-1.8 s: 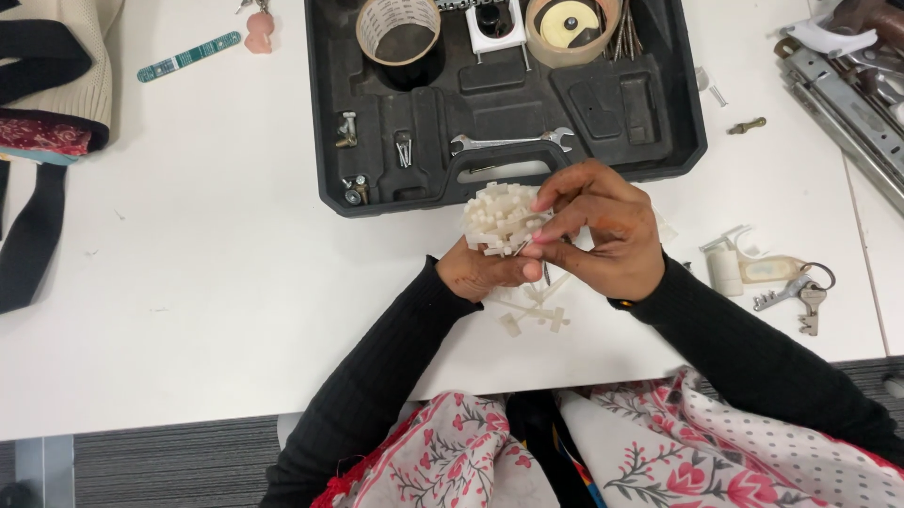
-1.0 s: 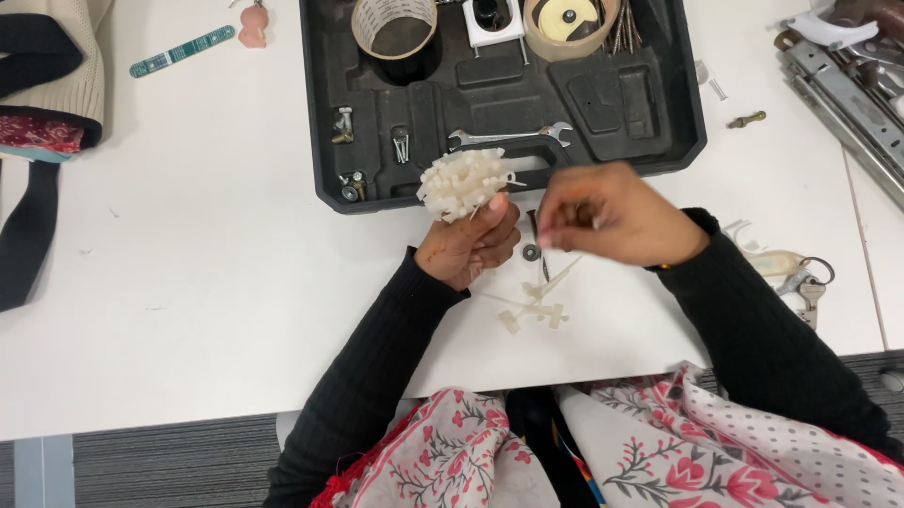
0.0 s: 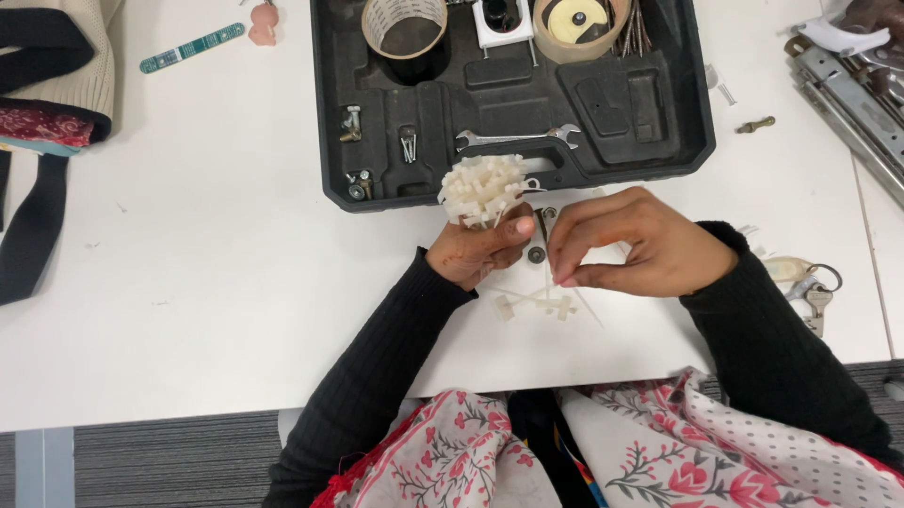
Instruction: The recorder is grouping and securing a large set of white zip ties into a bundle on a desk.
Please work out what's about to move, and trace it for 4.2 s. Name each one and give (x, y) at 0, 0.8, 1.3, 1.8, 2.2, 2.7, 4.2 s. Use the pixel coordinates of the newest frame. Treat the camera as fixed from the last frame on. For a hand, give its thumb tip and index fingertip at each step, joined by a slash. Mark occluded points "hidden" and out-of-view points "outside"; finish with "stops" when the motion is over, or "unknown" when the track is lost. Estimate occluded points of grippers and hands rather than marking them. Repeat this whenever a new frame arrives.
bundle of white zip ties: (483, 192) (511, 211) (466, 185) (450, 177) (456, 183) (488, 191) (506, 198)
white zip tie: (576, 292) (548, 242) hidden hidden hidden hidden hidden
white zip tie: (524, 299) (524, 299) (524, 299) (531, 309) (535, 316) (532, 212) (539, 220)
left hand: (524, 219)/(519, 222) (549, 247)/(553, 237) (510, 204)/(510, 223) (490, 194)/(494, 213) (498, 201)/(503, 211) (528, 215)/(534, 209) (541, 228)/(547, 219)
right hand: (569, 288)/(563, 279) (555, 238)/(557, 238) (563, 233)/(569, 224) (512, 319)/(510, 311) (524, 332)/(512, 329) (564, 216)/(550, 208) (550, 221)/(552, 214)

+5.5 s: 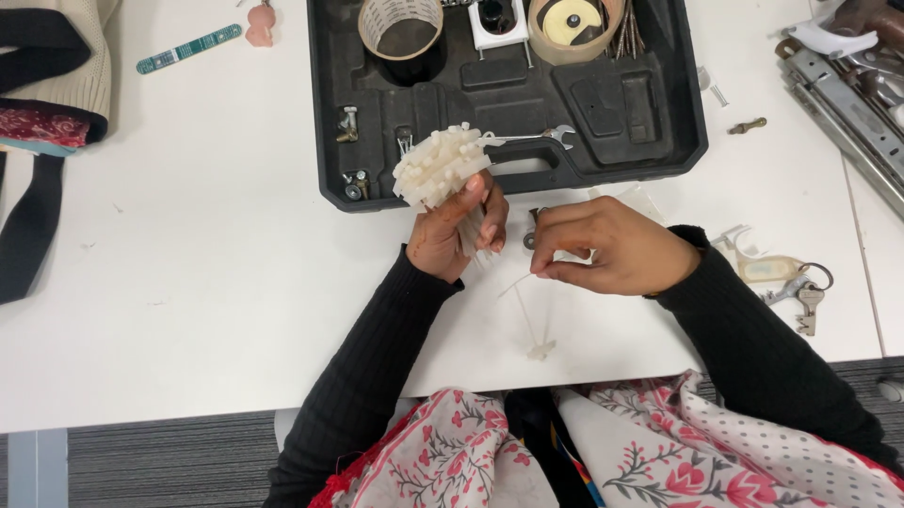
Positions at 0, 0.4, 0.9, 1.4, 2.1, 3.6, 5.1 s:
bundle of white zip ties: (441, 169) (454, 180) (482, 198) (428, 167) (442, 167) (484, 188) (427, 176)
white zip tie: (528, 277) (535, 202) (529, 202) hidden hidden hidden hidden
white zip tie: (530, 322) (530, 322) (530, 322) (530, 322) (515, 320) (530, 236) hidden
left hand: (475, 174)/(479, 199) (496, 188)/(508, 184) (523, 213)/(532, 188) (462, 170)/(483, 178) (472, 169)/(489, 181) (521, 225)/(525, 200) (466, 185)/(475, 195)
right hand: (544, 279)/(543, 271) (548, 223)/(549, 213) (543, 224)/(541, 206) (535, 260)/(533, 249) (524, 310)/(531, 303) (531, 230)/(562, 215) (543, 217)/(534, 208)

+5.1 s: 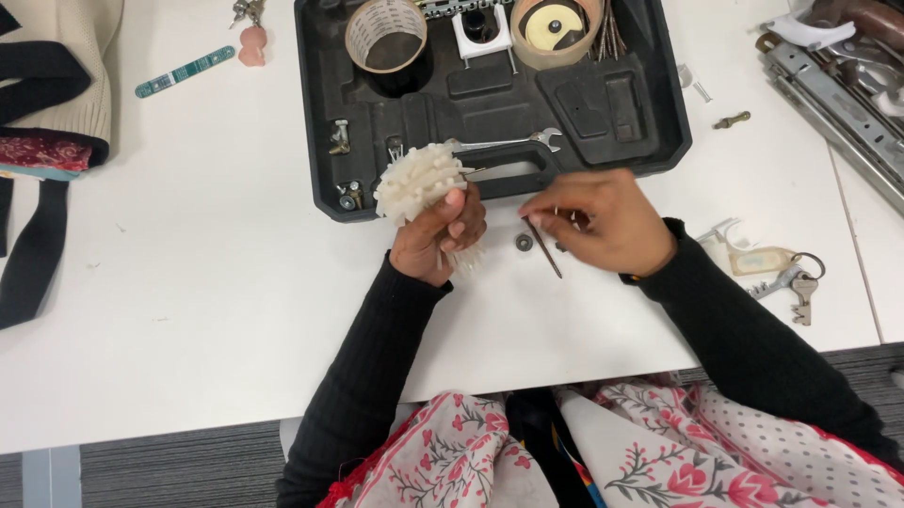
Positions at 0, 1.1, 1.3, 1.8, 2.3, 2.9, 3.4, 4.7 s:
bundle of white zip ties: (420, 185) (450, 192) (485, 205) (503, 214) (507, 264) (450, 193) (453, 191) (436, 182)
white zip tie: hidden (532, 257) (542, 226) (534, 227) hidden hidden hidden hidden
left hand: (458, 192)/(468, 201) (490, 197)/(522, 189) (521, 218)/(546, 204) (539, 241)/(548, 230) (553, 284)/(540, 293) (483, 214)/(489, 217) (485, 206)/(493, 205) (473, 185)/(476, 192)
right hand: (536, 221)/(528, 213) (564, 241)/(561, 228) (573, 204)/(580, 190) (550, 233)/(554, 224) (538, 268)/(492, 244) (549, 225)/(546, 214) (565, 215)/(558, 202) (496, 388)/(493, 367)

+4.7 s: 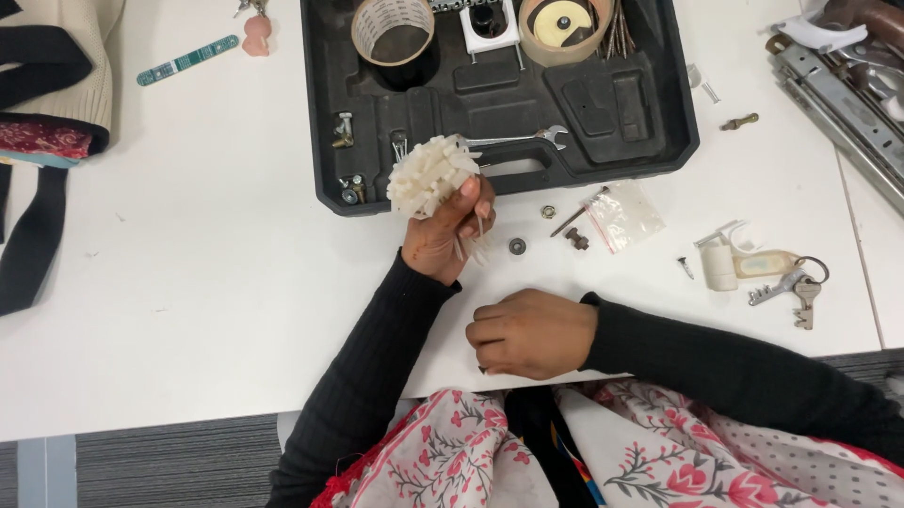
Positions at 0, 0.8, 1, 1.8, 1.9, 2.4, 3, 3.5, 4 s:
bundle of white zip ties: (432, 178) (463, 198) (472, 202) (513, 273) (513, 273) (522, 277) (516, 276) (516, 280) (516, 285)
left hand: (470, 181)/(473, 189) (505, 212)/(506, 212) (516, 219)/(516, 221) (539, 303)/(552, 279) (540, 306)/(553, 288) (541, 319)/(546, 317) (529, 324)/(545, 300) (524, 321)/(547, 306) (528, 323)/(553, 306)
right hand: (494, 387)/(491, 365) (534, 249)/(533, 231) (540, 244)/(536, 221) (538, 303)/(491, 252) (529, 303)/(492, 253) (514, 307)/(488, 262) (511, 314)/(486, 295) (513, 319)/(491, 301) (506, 317)/(484, 296)

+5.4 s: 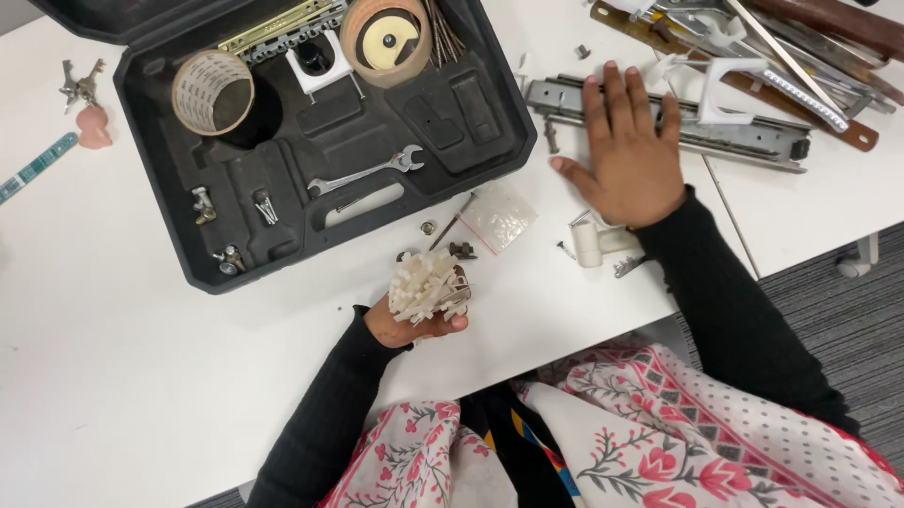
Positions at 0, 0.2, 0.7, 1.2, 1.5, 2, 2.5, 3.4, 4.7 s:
bundle of white zip ties: (427, 286) (427, 289) (429, 290) (415, 287) (421, 289) (426, 286) (429, 291) (429, 293) (352, 286)
white zip tie: hidden hidden hidden hidden hidden (672, 67) (664, 63) (650, 56) (386, 241)
small clear plastic bag: (497, 219) (497, 219) (497, 219) (497, 219) (506, 198) (516, 206) stops
white plastic cylinder: (586, 244) (559, 248) (586, 196) stops
white pipe clamp with nails: (727, 92) (705, 101) (724, 98) (663, 118) stops
left hand: (461, 324)/(457, 301) (464, 327)/(459, 302) (467, 330)/(461, 306) (461, 324)/(452, 305) (466, 324)/(453, 309) (473, 319)/(458, 312) (472, 326)/(459, 308) (474, 324)/(458, 313) (405, 294)/(401, 281)
right hand: (558, 158)/(596, 80) (540, 173)/(565, 98) (577, 135)/(589, 72) (502, 309)/(498, 215) (526, 256)/(507, 204) (713, 76)/(704, 58) (704, 68)/(714, 58) (693, 63)/(696, 69) (382, 259)/(367, 218)

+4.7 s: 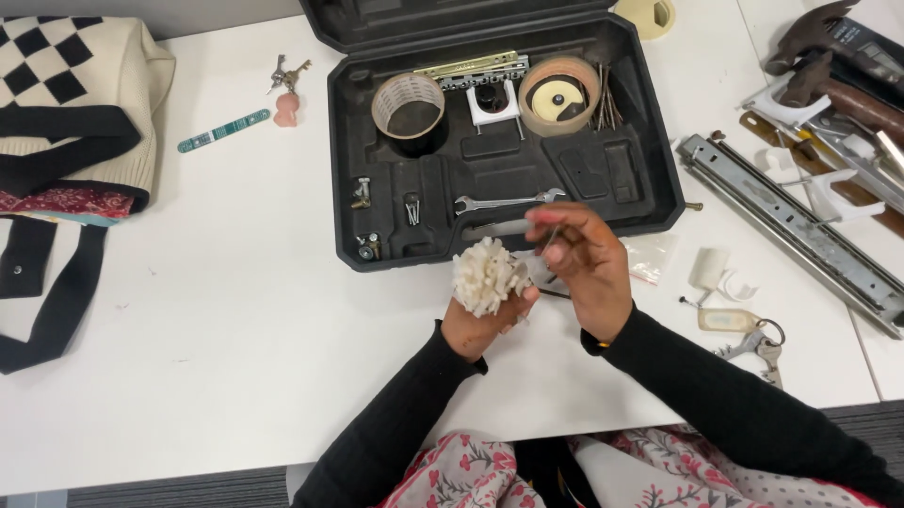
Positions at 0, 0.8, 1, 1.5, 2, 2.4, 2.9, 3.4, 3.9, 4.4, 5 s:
bundle of white zip ties: (489, 278) (517, 326) (478, 282) (470, 264) (535, 306) (525, 314) (528, 302) (501, 311) (529, 346) (524, 339) (468, 270)
left hand: (537, 297)/(530, 287) (558, 342)/(549, 308) (533, 307)/(526, 290) (511, 273)/(530, 266) (541, 347)/(546, 300) (542, 342)/(540, 281) (548, 346)/(555, 302) (529, 358)/(537, 318) (546, 387)/(564, 369) (543, 373)/(538, 380) (519, 283)/(514, 245)
right hand: (552, 253)/(540, 219) (590, 336)/(537, 265) (571, 246)/(555, 237) (581, 206)/(561, 215) (523, 356)/(515, 236) (499, 366)/(492, 280) (565, 332)/(511, 240) (558, 289)/(528, 271) (532, 368)/(515, 360) (522, 363)/(503, 353) (506, 327)/(503, 272)

